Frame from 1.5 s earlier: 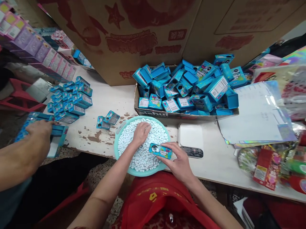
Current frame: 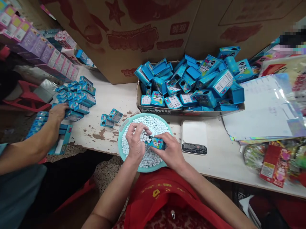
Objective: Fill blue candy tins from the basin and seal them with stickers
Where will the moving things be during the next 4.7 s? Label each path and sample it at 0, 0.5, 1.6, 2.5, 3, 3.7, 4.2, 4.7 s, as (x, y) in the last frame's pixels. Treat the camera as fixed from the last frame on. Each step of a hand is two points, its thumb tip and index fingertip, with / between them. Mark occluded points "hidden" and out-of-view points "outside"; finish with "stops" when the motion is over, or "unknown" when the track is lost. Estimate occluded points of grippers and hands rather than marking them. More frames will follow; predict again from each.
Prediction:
blue candy tin: (154, 142) (156, 143) (155, 144) (199, 135) stops
blue candy tin: (157, 99) (157, 99) (157, 99) (158, 100) (169, 120) (166, 152) (167, 145) (153, 144)
left hand: (142, 124)/(142, 129) (144, 124)/(145, 131) (145, 125)/(144, 137) (164, 98)/(155, 94) (165, 127)/(162, 119) (152, 131)/(148, 127) (149, 128)/(146, 131) (138, 125)/(138, 128)
right hand: (152, 147)/(154, 139) (153, 146)/(154, 138) (155, 148)/(156, 139) (204, 142)/(217, 136) (183, 137)/(194, 124) (162, 155)/(161, 145) (162, 147)/(166, 139) (149, 147)/(150, 139)

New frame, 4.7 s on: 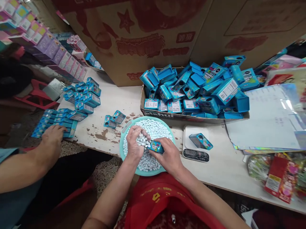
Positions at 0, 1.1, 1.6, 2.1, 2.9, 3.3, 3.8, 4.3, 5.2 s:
blue candy tin: (155, 147) (157, 146) (153, 148) (162, 147) (152, 148) (155, 146) (157, 148) (157, 148) (216, 168)
left hand: (141, 128)/(141, 131) (146, 127)/(147, 132) (140, 126)/(143, 137) (154, 138)/(152, 135) (140, 127)/(140, 133) (143, 124)/(143, 131) (147, 125)/(146, 131) (144, 125)/(145, 132) (178, 125)/(175, 132)
right hand: (150, 150)/(153, 142) (153, 149)/(155, 141) (152, 150)/(154, 142) (161, 149)/(165, 140) (151, 149)/(152, 141) (153, 149)/(155, 141) (153, 150)/(155, 142) (153, 149)/(154, 141) (196, 167)/(200, 159)

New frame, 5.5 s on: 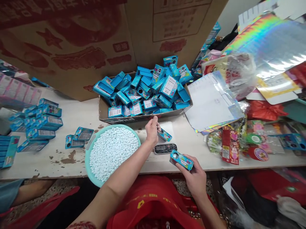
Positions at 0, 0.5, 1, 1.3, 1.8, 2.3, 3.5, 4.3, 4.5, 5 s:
blue candy tin: (164, 135) (164, 135) (164, 135) (164, 135) (164, 135) (164, 135) (164, 135) (164, 135) (165, 136) (150, 144)
blue candy tin: (182, 160) (189, 160) (189, 157) (187, 154) (186, 155) (190, 158) (192, 157) (190, 150) (189, 146) (168, 132)
left hand: (156, 116)/(157, 125) (157, 114)/(158, 123) (122, 127)/(122, 136) (116, 140)/(115, 140) (114, 134)/(114, 139) (157, 116)/(159, 125) (163, 133)/(165, 134) (135, 136)/(135, 133) (159, 137)/(165, 130) (150, 148)/(149, 139)
right hand: (178, 163)/(182, 157) (187, 161)/(190, 155) (186, 158)/(191, 152) (184, 155)/(188, 149) (183, 155)/(188, 149) (188, 157)/(193, 152) (191, 157)/(195, 152) (188, 150)/(192, 145) (186, 147)/(191, 142) (167, 140)/(176, 129)

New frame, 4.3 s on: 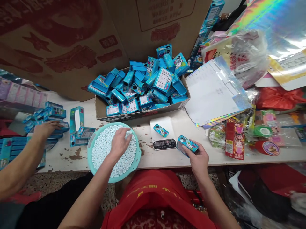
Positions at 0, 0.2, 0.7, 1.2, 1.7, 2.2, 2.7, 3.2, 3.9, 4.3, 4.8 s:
blue candy tin: (161, 130) (162, 132) (145, 141) (153, 156) (154, 158) (160, 154) (168, 161) (175, 157) (184, 157) (185, 157) (187, 158)
blue candy tin: (187, 146) (186, 142) (166, 128) stops
left hand: (130, 134)/(131, 130) (155, 133)/(161, 126) (144, 146)/(143, 137) (137, 138)/(143, 143) (139, 146)/(143, 147) (121, 141)/(121, 139) (99, 136)/(103, 141) (151, 110)/(152, 119) (158, 108)/(161, 116) (159, 109)/(161, 116) (145, 115)/(147, 120)
right hand: (184, 146)/(189, 141) (182, 143)/(188, 138) (161, 137)/(170, 125) (151, 161)/(156, 154) (150, 164)/(155, 157) (155, 161)/(161, 154) (161, 166)/(165, 157) (173, 162)/(177, 157) (183, 160)/(186, 157) (183, 160)/(187, 157) (185, 161)/(189, 158)

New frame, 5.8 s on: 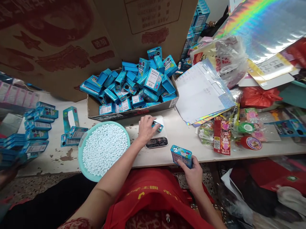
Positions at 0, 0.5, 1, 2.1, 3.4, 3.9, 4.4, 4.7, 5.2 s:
blue candy tin: (182, 156) (180, 154) (179, 153) (180, 149) (183, 147) (187, 150) (188, 149) (183, 145) (183, 145)
left hand: (158, 124)/(156, 119) (153, 122)/(153, 123) (152, 121)/(154, 122) (148, 124)/(153, 125) (114, 135)/(114, 134) (150, 122)/(153, 123) (117, 127)/(118, 128) (112, 145)/(113, 142) (124, 136)/(122, 136)
right hand: (179, 159)/(183, 157) (177, 157)/(181, 155) (177, 155)/(181, 153) (176, 152)/(182, 149) (179, 151)/(185, 147) (183, 153)/(188, 150) (184, 151)/(189, 149) (178, 147)/(184, 145) (178, 148)/(184, 146)

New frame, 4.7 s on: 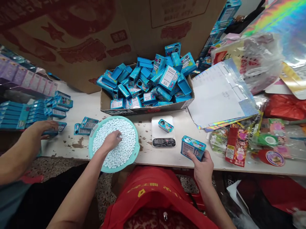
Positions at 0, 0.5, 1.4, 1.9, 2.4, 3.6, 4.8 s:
blue candy tin: (193, 148) (193, 149) (198, 151) (197, 151) (168, 129) (164, 128) (124, 140)
blue candy tin: (166, 125) (166, 125) (166, 125) (166, 125) (111, 112) (97, 112) (97, 112)
left hand: (120, 139)/(121, 136) (134, 132)/(132, 131) (155, 117)/(155, 116) (162, 125)/(165, 117) (110, 116)/(105, 109) (160, 129)/(164, 119) (107, 135)/(110, 135)
right hand: (188, 151)/(194, 149) (188, 151)/(194, 149) (193, 154)/(199, 152) (192, 153)/(197, 150) (164, 131)/(171, 128) (177, 146)/(180, 143) (124, 145)/(128, 138)

